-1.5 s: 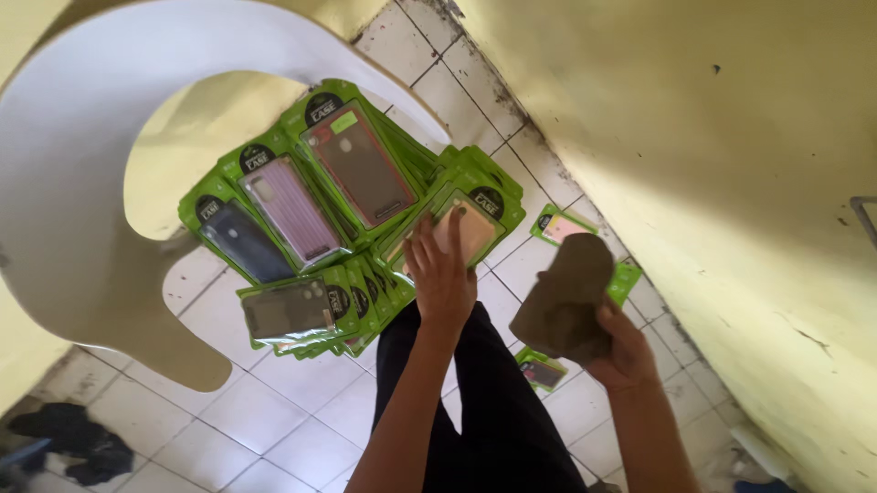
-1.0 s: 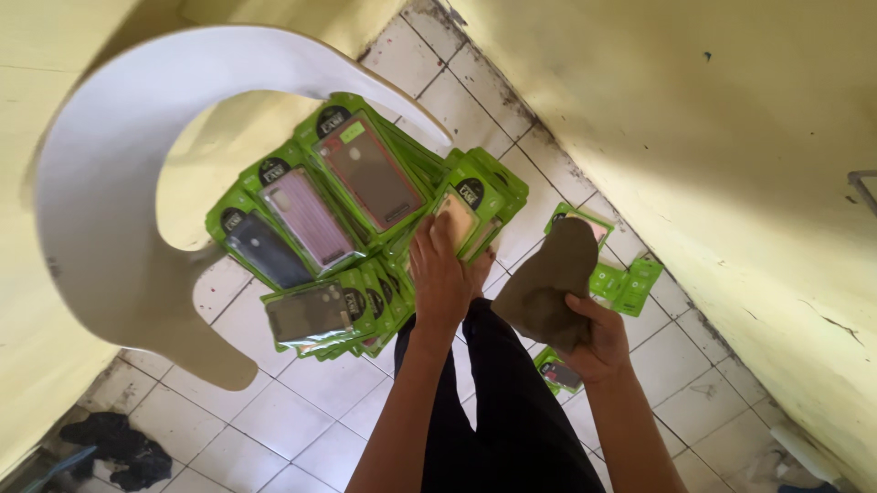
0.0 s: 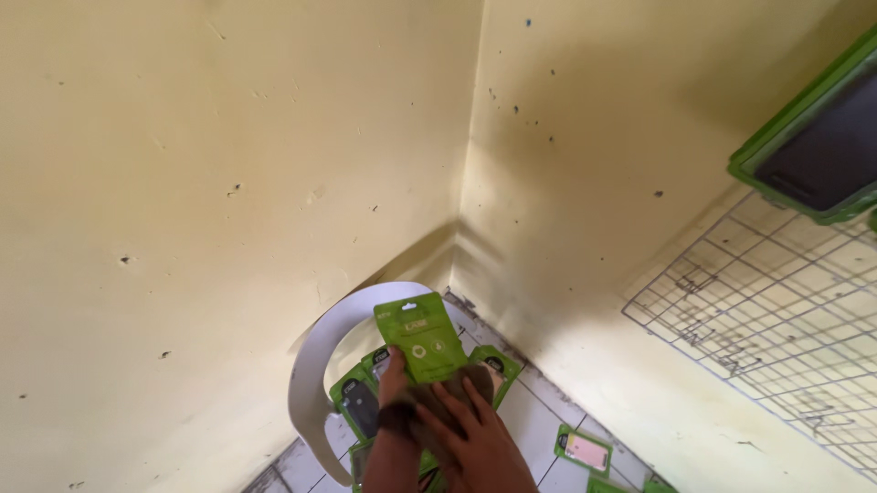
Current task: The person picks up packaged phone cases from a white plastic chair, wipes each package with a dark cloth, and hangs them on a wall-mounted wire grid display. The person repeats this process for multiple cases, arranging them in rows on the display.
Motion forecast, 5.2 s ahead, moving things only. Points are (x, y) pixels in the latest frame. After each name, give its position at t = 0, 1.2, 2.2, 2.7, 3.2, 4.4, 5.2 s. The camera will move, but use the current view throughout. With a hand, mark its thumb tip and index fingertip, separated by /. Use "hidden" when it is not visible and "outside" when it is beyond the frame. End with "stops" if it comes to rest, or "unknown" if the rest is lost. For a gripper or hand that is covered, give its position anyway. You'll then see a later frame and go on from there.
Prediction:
dark brown cloth: (436, 405) (385, 384) (411, 407) (442, 389) (432, 372) (424, 389) (424, 389)
peach ribbed phone case in green package: (425, 349) (391, 407) (404, 436) (365, 487) (375, 490) outside outside
left hand: (394, 347)/(424, 338) (358, 392)/(379, 359) (361, 405)/(391, 387) (315, 461)/(349, 445) (321, 479)/(351, 465) outside outside
right hand: (439, 456)/(418, 405) (381, 449)/(357, 397) (411, 445)/(393, 421) (452, 381)/(458, 393) (440, 376)/(452, 383) outside outside

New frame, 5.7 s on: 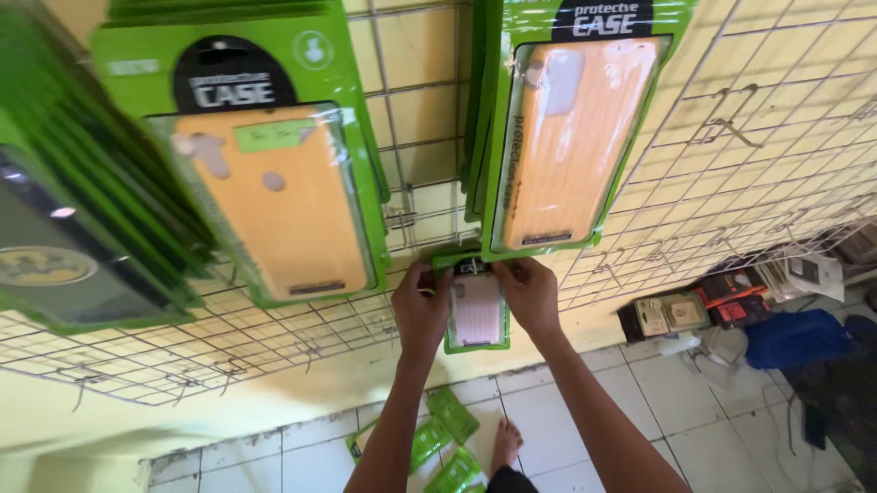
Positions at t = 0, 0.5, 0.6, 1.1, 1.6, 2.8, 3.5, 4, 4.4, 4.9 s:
dark brown cloth: outside outside outside outside outside outside outside (214, 483) outside outside
peach ribbed phone case in green package: (476, 304) (482, 284) (493, 281) (493, 281) (493, 281) hidden hidden hidden hidden hidden
left hand: (450, 267)/(438, 267) (455, 277)/(420, 274) (453, 288)/(423, 284) (403, 448)/(416, 447) outside outside outside outside outside outside
right hand: (497, 260)/(501, 262) (511, 277)/(526, 266) (534, 303)/(543, 293) (517, 426)/(505, 425) outside outside outside (202, 483)/(212, 463) outside outside

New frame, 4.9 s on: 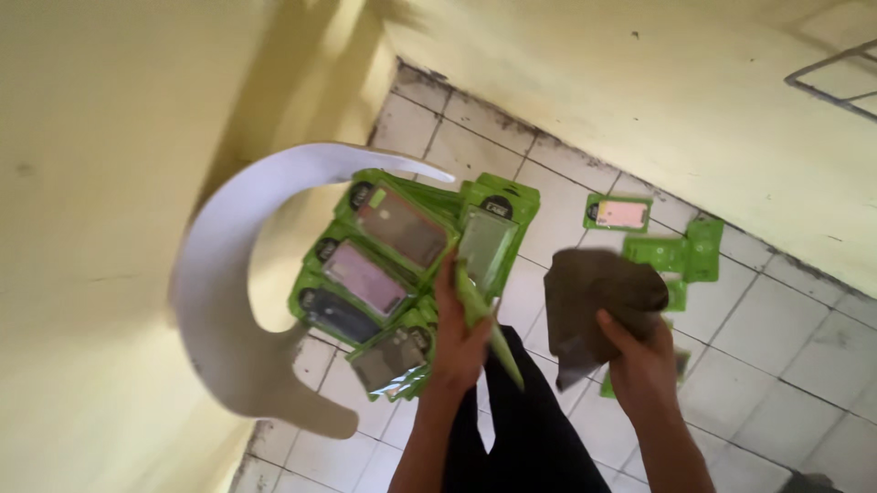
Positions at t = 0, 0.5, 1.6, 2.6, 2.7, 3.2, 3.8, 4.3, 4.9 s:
dark brown cloth: (599, 307) (278, 346) (39, 426) (475, 391) (494, 358) outside (400, 384) (397, 302) (408, 268)
peach phone case in green package with sticker: (486, 322) (352, 483) outside outside outside outside outside (288, 492) (359, 459)
left hand: (493, 316)/(451, 260) (261, 422)/(329, 381) outside outside outside outside/(232, 468) outside/(149, 461) outside/(260, 462) (297, 442)/(341, 422)
right hand: (605, 317)/(607, 298) outside/(143, 461) outside outside/(469, 428) outside/(467, 437) outside (406, 448)/(375, 426) (380, 306)/(364, 274) (460, 321)/(468, 289)

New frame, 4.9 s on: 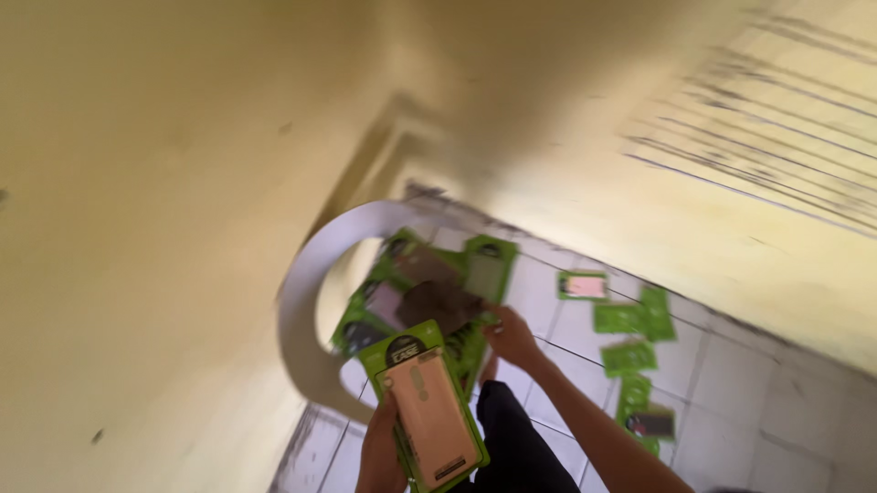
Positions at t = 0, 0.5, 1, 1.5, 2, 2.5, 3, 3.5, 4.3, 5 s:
peach phone case in green package with sticker: (428, 411) outside outside outside outside outside outside outside outside hidden
left hand: (385, 398)/(410, 393) (650, 452)/(658, 451) outside outside outside outside outside outside (621, 440)/(619, 420) (435, 401)/(418, 381)
right hand: (486, 327)/(489, 308) outside outside outside outside outside outside outside (710, 446)/(708, 416) (497, 359)/(492, 338)

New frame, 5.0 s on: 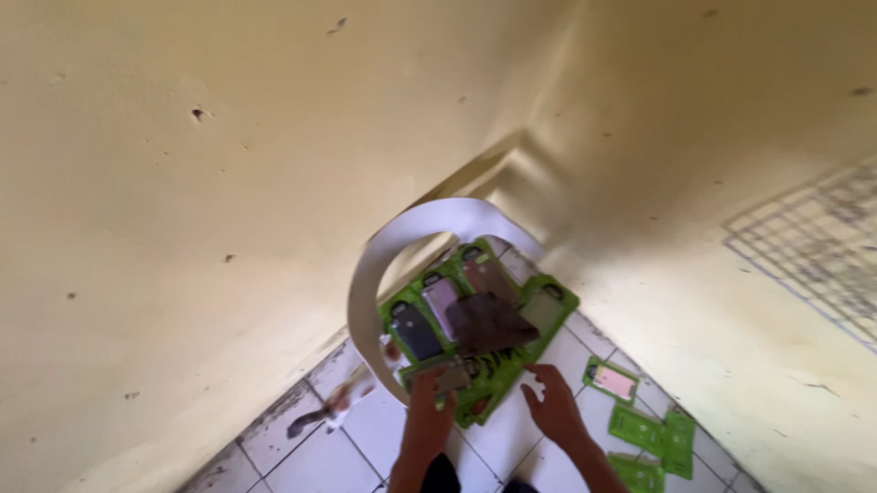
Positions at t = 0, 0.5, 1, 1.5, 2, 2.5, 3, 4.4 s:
dark brown cloth: (486, 323) (486, 323) (488, 330) (563, 386) (644, 403) (629, 388) (464, 308) (362, 374)
dark red-edged phone case in green package: (486, 278) (486, 278) (486, 278) (486, 278) (510, 282) (501, 277) (493, 393) (418, 373)
left hand: (452, 395)/(443, 370) (466, 366)/(454, 343) (491, 345)/(474, 323) (473, 318)/(462, 307) (539, 279)/(489, 267) (528, 290)/(488, 267) (452, 369)/(471, 341) (351, 405)/(391, 353)
right hand: (523, 387)/(526, 366) (501, 335)/(519, 297) (514, 329)/(520, 303) (596, 367)/(588, 353) (666, 390)/(647, 383) (656, 384)/(644, 376) (476, 364)/(463, 302) (385, 483)/(330, 418)

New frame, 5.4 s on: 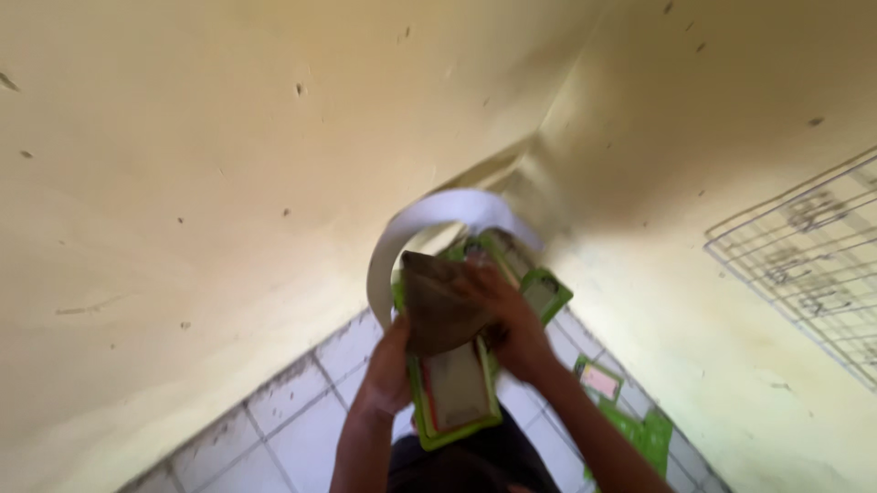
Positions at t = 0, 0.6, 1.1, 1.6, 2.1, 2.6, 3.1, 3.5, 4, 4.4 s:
dark brown cloth: (444, 301) (489, 308) (486, 299) stops
dark red-edged phone case in green package: (449, 370) (444, 365) (464, 351) (539, 364) outside outside outside outside outside outside
left hand: (403, 311)/(435, 298) (404, 344)/(430, 340) (425, 333)/(446, 331) (515, 317)/(536, 328) outside outside outside outside outside outside
right hand: (483, 332)/(460, 285) (489, 298)/(495, 299) (525, 302)/(527, 285) (602, 359)/(587, 351) outside outside outside outside outside outside

